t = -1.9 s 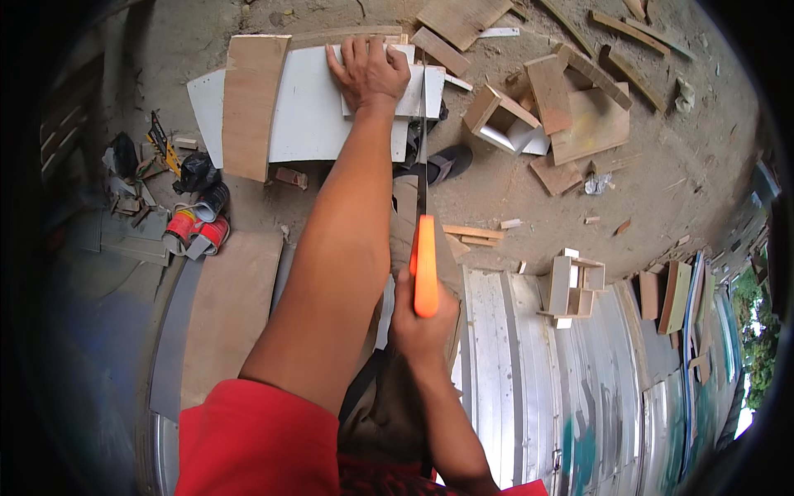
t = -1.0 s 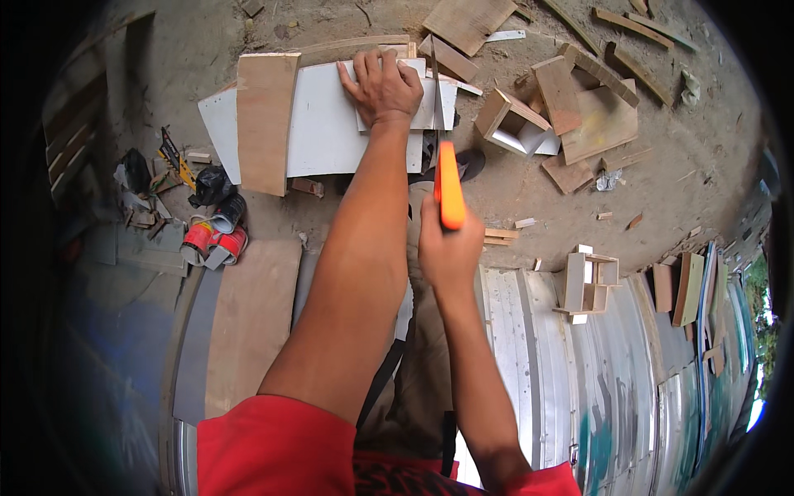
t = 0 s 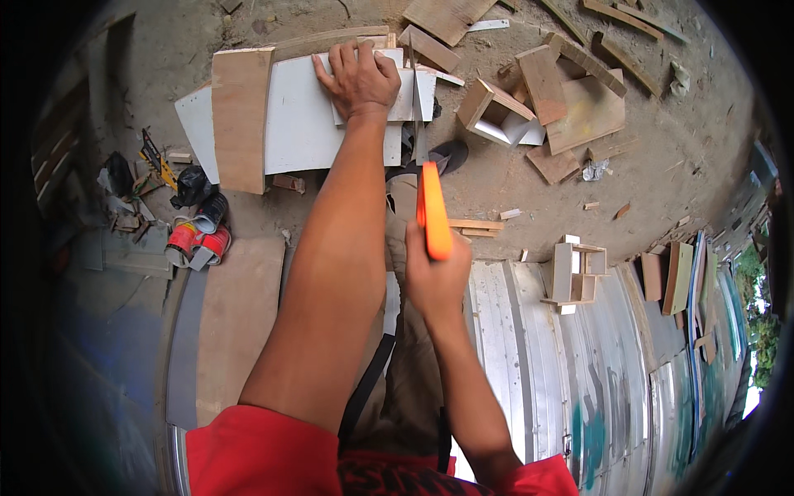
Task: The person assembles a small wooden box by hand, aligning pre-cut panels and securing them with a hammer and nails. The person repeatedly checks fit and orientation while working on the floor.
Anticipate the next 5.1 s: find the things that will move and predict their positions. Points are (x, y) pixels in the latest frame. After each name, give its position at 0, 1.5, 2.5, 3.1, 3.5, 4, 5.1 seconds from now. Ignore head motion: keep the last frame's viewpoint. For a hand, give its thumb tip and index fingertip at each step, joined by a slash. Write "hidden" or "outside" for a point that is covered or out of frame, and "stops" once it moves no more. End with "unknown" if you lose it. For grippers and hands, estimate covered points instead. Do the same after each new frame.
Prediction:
hand saw with orange handle: (427, 167) (432, 239) (420, 114) (420, 119) (419, 119) (426, 140) (499, 122)
small white square panel: (392, 105) (391, 106) (390, 103) (389, 104) (392, 106) (384, 104) (370, 92)
left hand: (378, 55)/(369, 43) (377, 58)/(367, 45) (380, 54)/(369, 45) (375, 56)/(366, 45) (377, 57)/(368, 45) (377, 61)/(367, 47) (398, 4)/(396, 4)
right hand: (411, 224)/(414, 235) (422, 294)/(423, 300) (415, 155)/(417, 174) (406, 156)/(410, 170) (401, 153)/(404, 167) (412, 165)/(415, 176) (396, 110)/(407, 95)

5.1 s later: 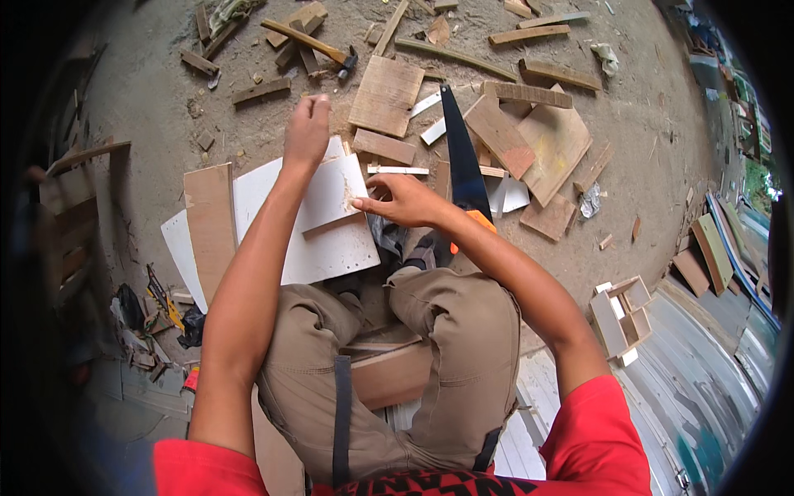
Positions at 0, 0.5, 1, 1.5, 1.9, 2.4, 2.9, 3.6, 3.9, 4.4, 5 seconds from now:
hand saw with orange handle: (465, 167) (465, 167) (465, 167) (482, 218) (549, 254) (561, 261) stops
small white square panel: (330, 192) (377, 144) (396, 167) (388, 140) (400, 137) (419, 149) (313, 136) (179, 192) (226, 208) (286, 190) (296, 206)
open four-sided wooden box frame: (494, 188) (494, 188) (494, 188) (494, 188) (494, 188) (465, 175) (496, 141) (326, 175) (302, 226) (301, 248) (300, 252)
left hand: (325, 95)/(329, 101) (385, 132)/(386, 121) (344, 160)/(395, 143) (345, 135)/(392, 112) (350, 137)/(386, 118) (364, 136)/(402, 123) (306, 157)/(290, 134) (130, 232)/(154, 206) (183, 248)/(199, 226) (194, 231)/(211, 210) (301, 272)/(236, 207)
right hand: (358, 202)/(370, 190) (453, 154)/(446, 144) (455, 232)/(464, 216) (452, 237)/(461, 222) (499, 229)/(510, 230) (480, 184)/(491, 185) (519, 158)/(526, 162) (380, 166)/(398, 166) (314, 215)/(353, 178) (312, 240)/(279, 172) (335, 242)/(272, 196)

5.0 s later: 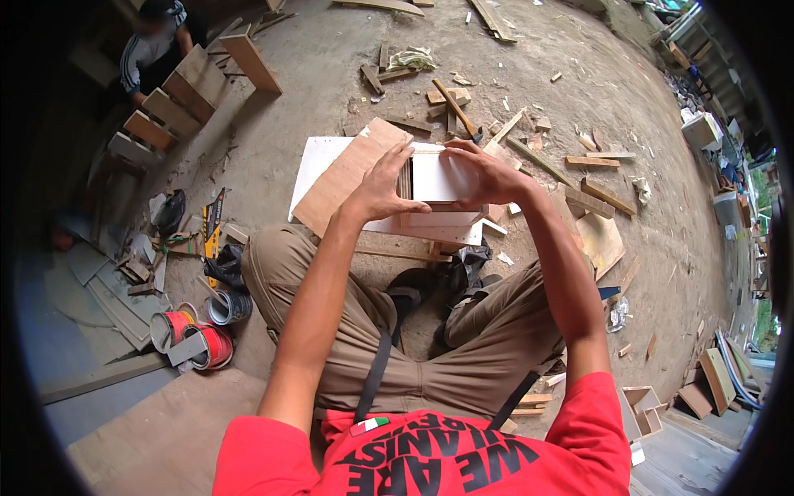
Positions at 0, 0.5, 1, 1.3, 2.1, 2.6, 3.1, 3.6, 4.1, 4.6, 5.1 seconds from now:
small white square panel: (440, 177) (439, 172) (435, 174) (435, 171) (428, 187) (435, 182) (429, 182) (428, 180) (425, 185) (425, 193) (437, 195)
open four-sided wooden box frame: (437, 198) (441, 192) (439, 194) (438, 191) (432, 187) (436, 181) (431, 178) (430, 177) (426, 179) (428, 187) (441, 202)
left hand: (429, 212)/(411, 145) (424, 209)/(403, 147) (423, 210)/(402, 149) (421, 209)/(400, 147) (400, 158)/(378, 141) (373, 155)/(399, 159) (386, 154)/(397, 157) (394, 146)/(400, 157) (381, 152)/(390, 164) (389, 160)/(399, 171) (404, 170)/(407, 168)
right hand: (463, 206)/(443, 150) (463, 180)/(466, 135) (465, 169)/(470, 157) (474, 162)/(468, 154) (482, 149)/(485, 153) (470, 179)/(470, 181) (462, 173)/(464, 174) (459, 167)/(466, 180) (455, 171)/(459, 181) (462, 183)/(461, 178) (499, 191)/(480, 196)

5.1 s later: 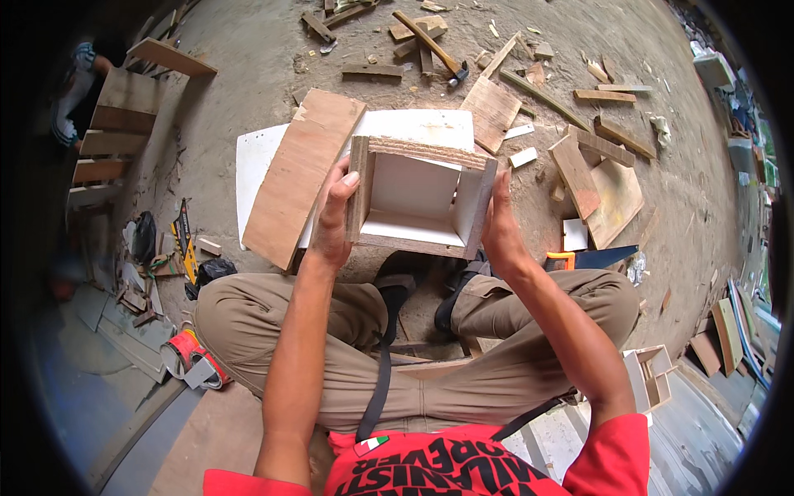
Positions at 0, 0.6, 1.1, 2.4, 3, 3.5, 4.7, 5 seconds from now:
open four-sided wooden box frame: (419, 197) (423, 192) (413, 174) (419, 202) (409, 200) (409, 198) (412, 199) (416, 198)
left hand: (355, 176)/(367, 153) (340, 160)/(375, 154) (314, 158)/(379, 153) (408, 226)/(369, 133) (408, 218)/(362, 132) (334, 158)/(350, 130) (395, 224)/(371, 138) (408, 217)/(406, 135)
right hand: (500, 176)/(473, 171) (520, 156)/(477, 146) (500, 148)/(457, 145) (444, 160)/(442, 136) (430, 218)/(422, 149) (431, 216)/(422, 150) (457, 214)/(458, 133) (447, 218)/(456, 135)

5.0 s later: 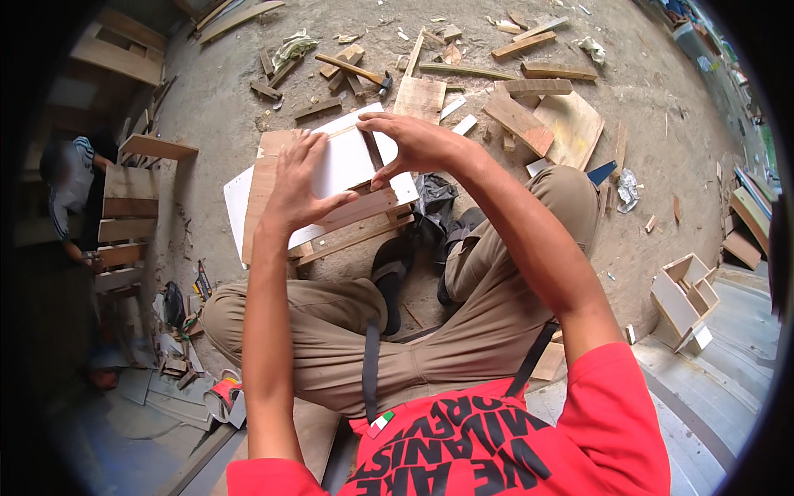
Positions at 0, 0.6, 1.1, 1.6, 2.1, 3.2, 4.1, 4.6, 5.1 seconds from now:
small white square panel: (341, 162) (268, 158) (238, 201) (295, 151) (296, 157) (346, 174) (329, 179) (339, 164) (349, 149)
open four-sided wooden box frame: (349, 177) (341, 173) (340, 164) (344, 146) (345, 148) (340, 190) (336, 200) (357, 169) (367, 147)
left hand: (349, 195)/(324, 136) (261, 154)/(248, 125) (200, 208)/(228, 172) (294, 144)/(284, 146) (290, 143)/(287, 151) (274, 207)/(324, 154) (257, 218)/(301, 164) (218, 187)/(321, 140) (335, 223)/(288, 136)
right hand: (377, 183)/(361, 121) (374, 210)/(351, 121) (343, 192)/(341, 112) (379, 124)/(348, 141) (372, 133)/(350, 145) (356, 199)/(334, 165) (330, 238)/(337, 236) (374, 150)/(349, 150) (417, 121)/(365, 125)

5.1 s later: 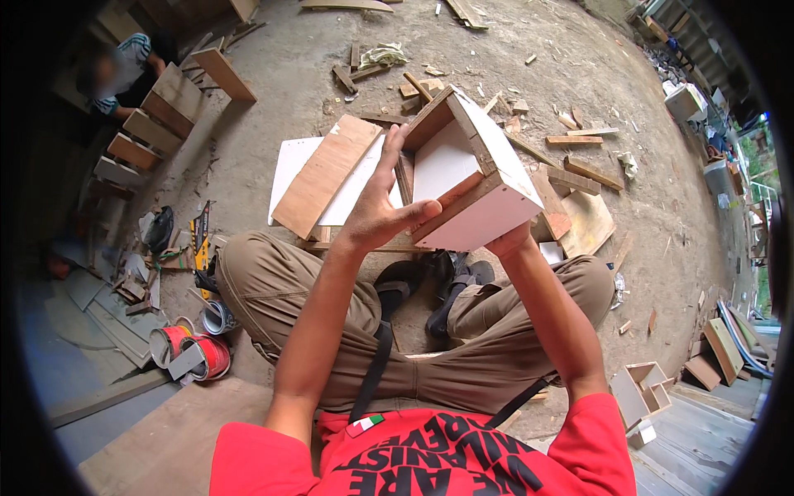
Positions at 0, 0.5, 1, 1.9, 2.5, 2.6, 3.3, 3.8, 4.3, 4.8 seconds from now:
small white square panel: (444, 165) (445, 173) (425, 190) (437, 193) (436, 190) (430, 185) (375, 198) (428, 241) (405, 197) (407, 199)
open four-sided wooden box frame: (469, 170) (461, 174) (452, 184) (451, 186) (449, 190) (448, 186) (381, 194) (424, 236) (405, 204) (407, 204)
left hand: (439, 212)/(405, 127) (452, 227)/(423, 139) (446, 224)/(418, 145) (459, 241)/(426, 159) (457, 225)/(420, 163) (442, 209)/(414, 165) (344, 179)/(382, 159) (375, 179)/(420, 184) (366, 176)/(386, 172) (371, 179)/(387, 173)
right hand: (508, 169)/(464, 153) (499, 170)/(456, 156) (476, 182)/(455, 163) (473, 170)/(448, 156) (473, 180)/(449, 170) (469, 180)/(449, 170) (469, 159)/(483, 125) (450, 211)/(443, 181) (429, 180)/(445, 169) (433, 180)/(439, 176)

